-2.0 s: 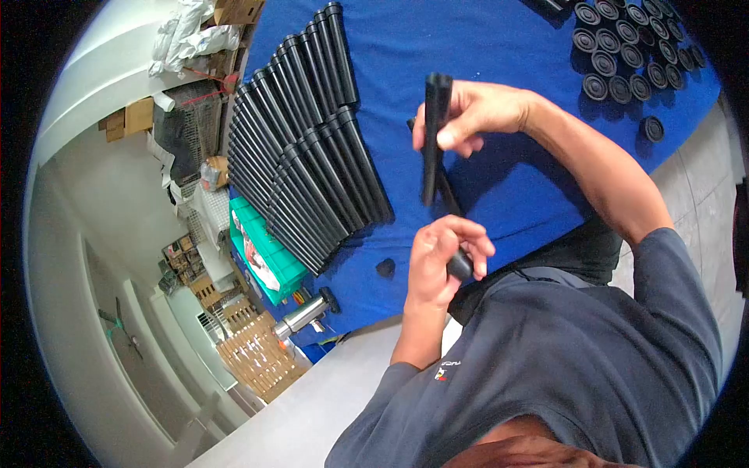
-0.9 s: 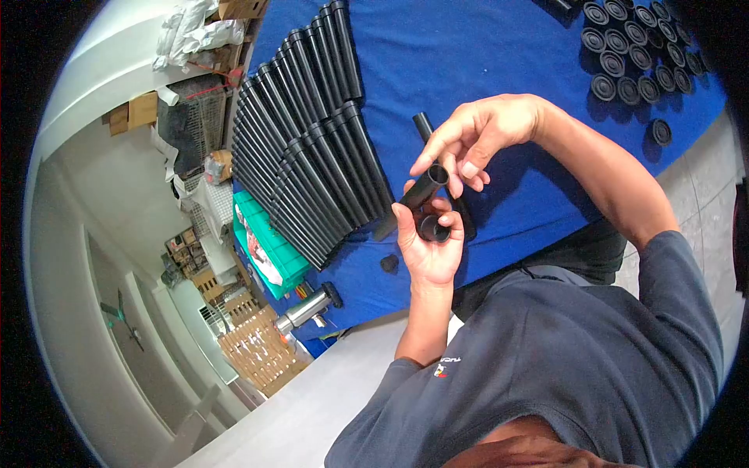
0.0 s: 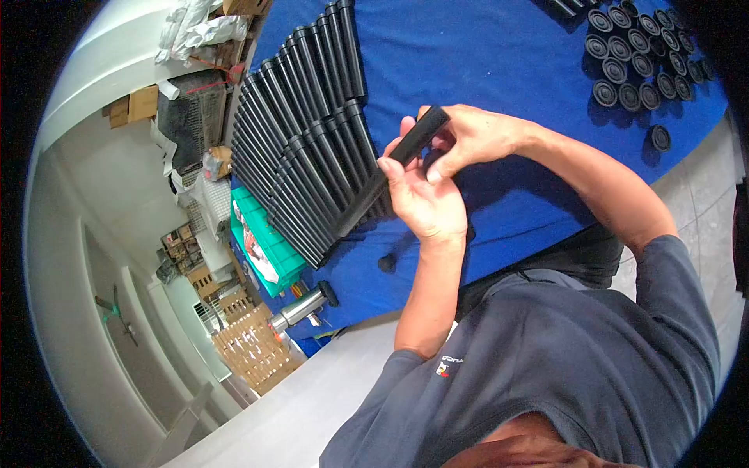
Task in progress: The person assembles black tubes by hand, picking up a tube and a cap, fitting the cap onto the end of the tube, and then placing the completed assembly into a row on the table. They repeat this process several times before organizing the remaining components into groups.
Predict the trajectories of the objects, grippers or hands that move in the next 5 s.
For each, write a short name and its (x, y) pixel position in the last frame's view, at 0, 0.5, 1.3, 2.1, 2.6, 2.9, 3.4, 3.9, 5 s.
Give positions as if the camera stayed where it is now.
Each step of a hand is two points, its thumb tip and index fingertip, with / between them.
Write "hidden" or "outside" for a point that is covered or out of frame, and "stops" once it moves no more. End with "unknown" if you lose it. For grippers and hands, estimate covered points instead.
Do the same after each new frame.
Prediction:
black plastic tube: (391, 167) (369, 183) (425, 210) (437, 220) (392, 228) (363, 218) (359, 221) (357, 215) (360, 208)
round black cap: (431, 160) (449, 89) (460, 84) (460, 84) (460, 84) (445, 105) (422, 139) (418, 164) (416, 168)
left hand: (373, 166)/(403, 136) (353, 187)/(375, 157) (396, 224)/(427, 196) (410, 239)/(433, 226) (399, 235)/(388, 211) (363, 218)/(361, 198) (351, 226)/(357, 211) (379, 201)/(361, 193) (381, 192)/(373, 182)
right hand: (434, 187)/(418, 151) (450, 103)/(435, 84) (457, 217)/(409, 201) (457, 225)/(426, 214) (432, 207)/(423, 200) (436, 90)/(431, 73) (435, 160)/(416, 135) (427, 184)/(406, 165) (423, 187)/(405, 161)

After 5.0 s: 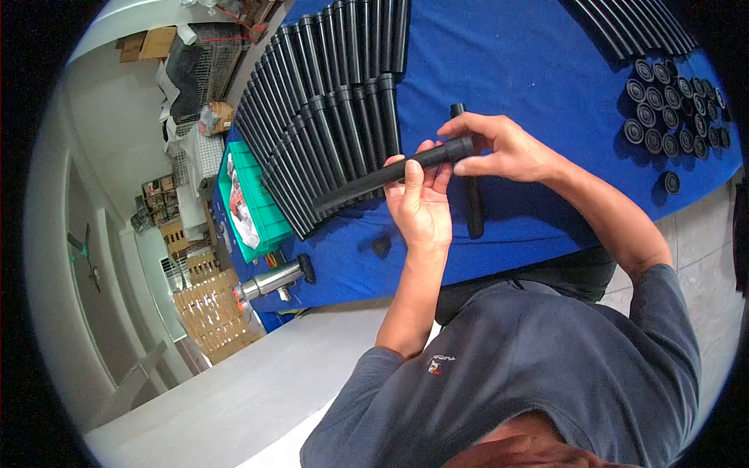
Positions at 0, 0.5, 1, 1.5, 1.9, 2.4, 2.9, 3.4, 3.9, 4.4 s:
black plastic tube: (386, 177) (403, 174) (403, 174) (401, 172) (404, 169) (407, 170) (400, 172) (405, 169) stops
round black cap: (460, 149) (476, 145) (477, 144) (476, 142) (479, 145) (477, 143) (475, 140) (478, 143) (474, 149) (480, 146)
left hand: (411, 166)/(403, 154) (384, 182)/(381, 171) (384, 181)/(385, 172) (379, 178)/(383, 168) (388, 175)/(385, 166) (386, 173)/(392, 164) (379, 175)/(385, 166) (391, 171)/(392, 163) (386, 174)/(388, 166) (392, 170)/(390, 161)
right hand: (458, 170)/(444, 141) (459, 167)/(455, 148) (461, 165)/(455, 147) (465, 170)/(452, 135) (464, 167)/(458, 145) (463, 163)/(456, 144) (466, 167)/(460, 143) (462, 163)/(458, 142) (464, 170)/(455, 144) (466, 169)/(462, 145)

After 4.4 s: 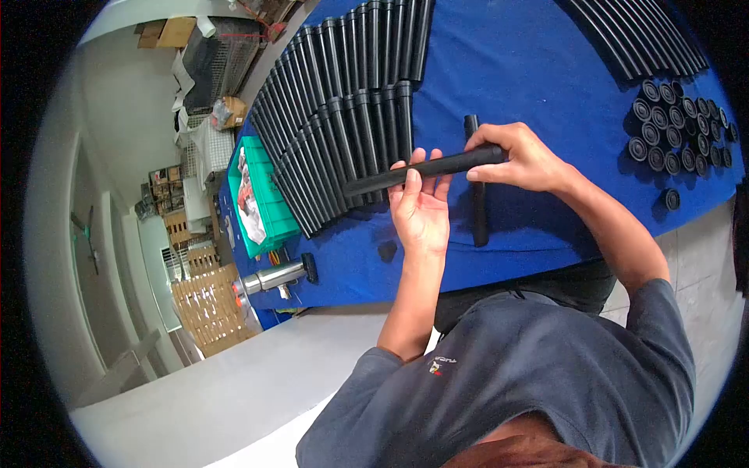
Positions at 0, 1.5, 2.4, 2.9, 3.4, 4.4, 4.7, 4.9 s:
black plastic tube: (419, 171) (419, 171) (416, 175) (420, 172) (444, 159) (338, 38) (334, 42) (341, 43)
round black cap: (491, 154) (490, 154) (489, 153) (493, 146) (507, 121) outside (332, 2) (337, 7)
left hand: (406, 173)/(405, 164) (407, 172)/(408, 164) (397, 176)/(402, 166) (395, 178)/(400, 166) (372, 189)/(353, 172) (343, 51)/(328, 41) (338, 41)/(327, 40) (344, 47)/(332, 44)
right hand: (477, 176)/(474, 153) (474, 172)/(467, 150) (472, 173)/(466, 145) (473, 163)/(472, 142) (487, 129)/(489, 129) (492, 102)/(491, 76) stops

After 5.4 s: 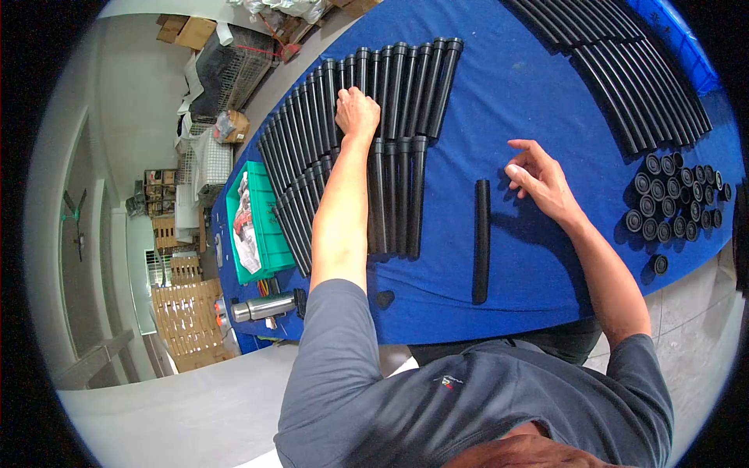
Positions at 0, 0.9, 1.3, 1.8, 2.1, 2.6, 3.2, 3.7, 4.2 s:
left hand: (367, 98)/(355, 95) (456, 216)/(459, 194) (474, 229)/(511, 214) (483, 218)/(513, 208) (481, 221)/(511, 210) (475, 220)/(508, 209) (476, 221)/(504, 210) (481, 224)/(499, 212) (483, 222)/(506, 210)
right hand: (508, 167)/(509, 146) (508, 186)/(502, 181) (509, 216)/(494, 214) (511, 229)/(500, 231) (510, 232)/(501, 234) (504, 230)/(494, 233) stops

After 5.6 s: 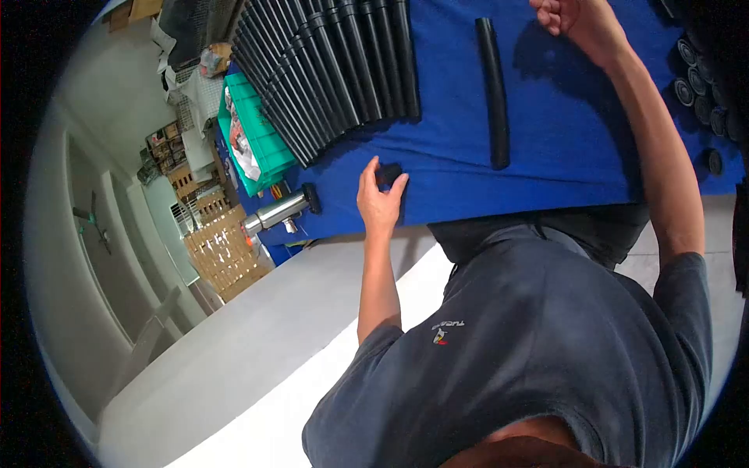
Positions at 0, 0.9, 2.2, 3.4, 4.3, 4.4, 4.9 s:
black plastic tube: (518, 106) (518, 106) (490, 152) (474, 130) (490, 148) (489, 149) (465, 145)
round black cap: (389, 175) (538, 34) (533, 28) stops
left hand: (400, 175)/(377, 161) (544, 46)/(536, 8) (490, 182)/(485, 154) (465, 145)/(449, 128) (483, 180)/(471, 146) (484, 179)/(470, 146) (457, 173)/(476, 135)
right hand: outside outside (523, 159)/(480, 148) (514, 144)/(465, 128) (526, 162)/(483, 150) (525, 161)/(483, 150) (519, 158)/(468, 123)

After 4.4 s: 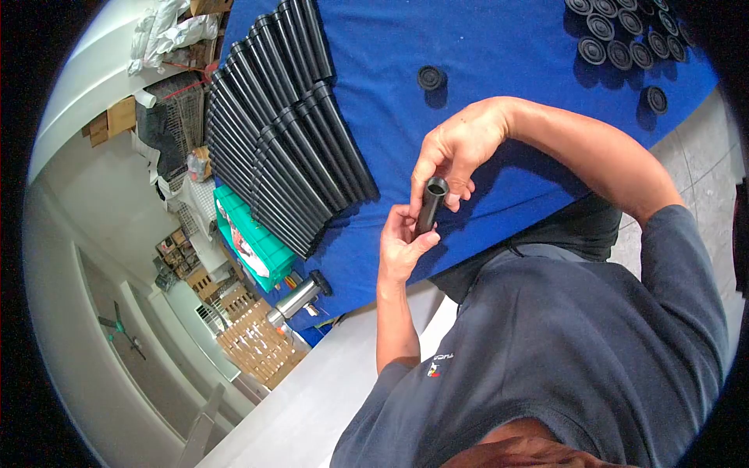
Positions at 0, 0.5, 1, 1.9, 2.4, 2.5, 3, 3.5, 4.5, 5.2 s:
black plastic tube: (428, 211) (403, 219) (402, 207) (416, 208) (402, 193) (402, 189) (341, 219) (342, 210) (342, 199) (354, 193)
round black cap: (431, 78) (431, 78) (431, 78) (431, 78) (431, 78) (431, 78) (429, 80) (398, 153) (391, 150) (410, 138)
left hand: (437, 235)/(420, 208) (401, 246)/(413, 204) (407, 222)/(422, 210) (419, 222)/(409, 204) (400, 205)/(423, 169) (391, 196)/(396, 163) (336, 220)/(337, 196) (358, 201)/(342, 187) (354, 182)/(350, 172) (348, 200)/(342, 188)
right hand: (455, 213)/(418, 217) (449, 213)/(403, 196) (434, 198)/(405, 196) (436, 203)/(399, 205) (421, 188)/(410, 170) (421, 189)/(417, 169) (433, 94)/(425, 69) (407, 173)/(387, 155) (400, 169)/(382, 146) (402, 165)/(391, 143)

